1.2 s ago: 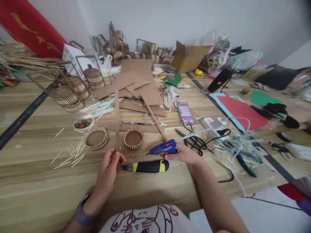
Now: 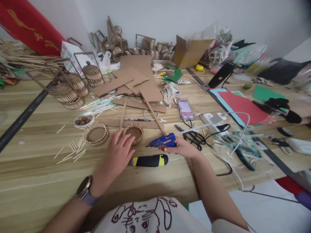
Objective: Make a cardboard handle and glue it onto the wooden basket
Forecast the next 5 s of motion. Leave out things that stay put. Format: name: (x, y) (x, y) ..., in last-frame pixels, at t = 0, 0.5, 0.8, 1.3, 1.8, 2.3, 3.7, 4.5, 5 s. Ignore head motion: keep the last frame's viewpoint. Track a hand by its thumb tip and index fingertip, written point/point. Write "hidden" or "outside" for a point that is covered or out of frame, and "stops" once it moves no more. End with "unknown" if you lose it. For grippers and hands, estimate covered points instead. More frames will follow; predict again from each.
small round basket of sticks and cardboard: (133, 133) (133, 134) (134, 133) (134, 134) (128, 133) (127, 131) (135, 132) stops
left hand: (132, 148)/(135, 139) (134, 144)/(135, 141) (134, 143)/(135, 142) (136, 144)/(135, 143) (115, 132)/(131, 128) (130, 136)/(129, 133) (136, 144)/(136, 119) (132, 126)/(133, 131) (109, 129)/(114, 130)
right hand: (163, 151)/(162, 150) (162, 151)/(162, 150) (162, 151)/(161, 149) (162, 150)/(162, 149) (163, 149)/(163, 148) (163, 149)/(162, 147) (161, 146)/(156, 141) stops

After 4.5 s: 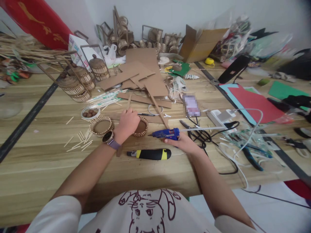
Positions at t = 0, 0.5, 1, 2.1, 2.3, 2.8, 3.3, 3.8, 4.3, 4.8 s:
left hand: (136, 120)/(137, 125) (114, 121)/(118, 123) (138, 139)/(148, 116) (145, 133)/(144, 115) (139, 134)/(147, 117) (140, 135)/(142, 127) (140, 133)/(140, 129) stops

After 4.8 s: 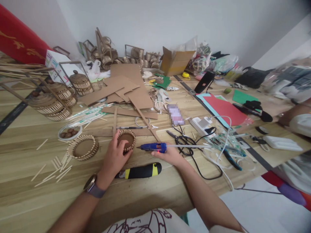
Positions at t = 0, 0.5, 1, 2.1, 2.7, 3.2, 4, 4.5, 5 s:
left hand: (129, 148)/(128, 144) (130, 147)/(128, 143) (131, 147)/(128, 138) (131, 148)/(124, 138) stops

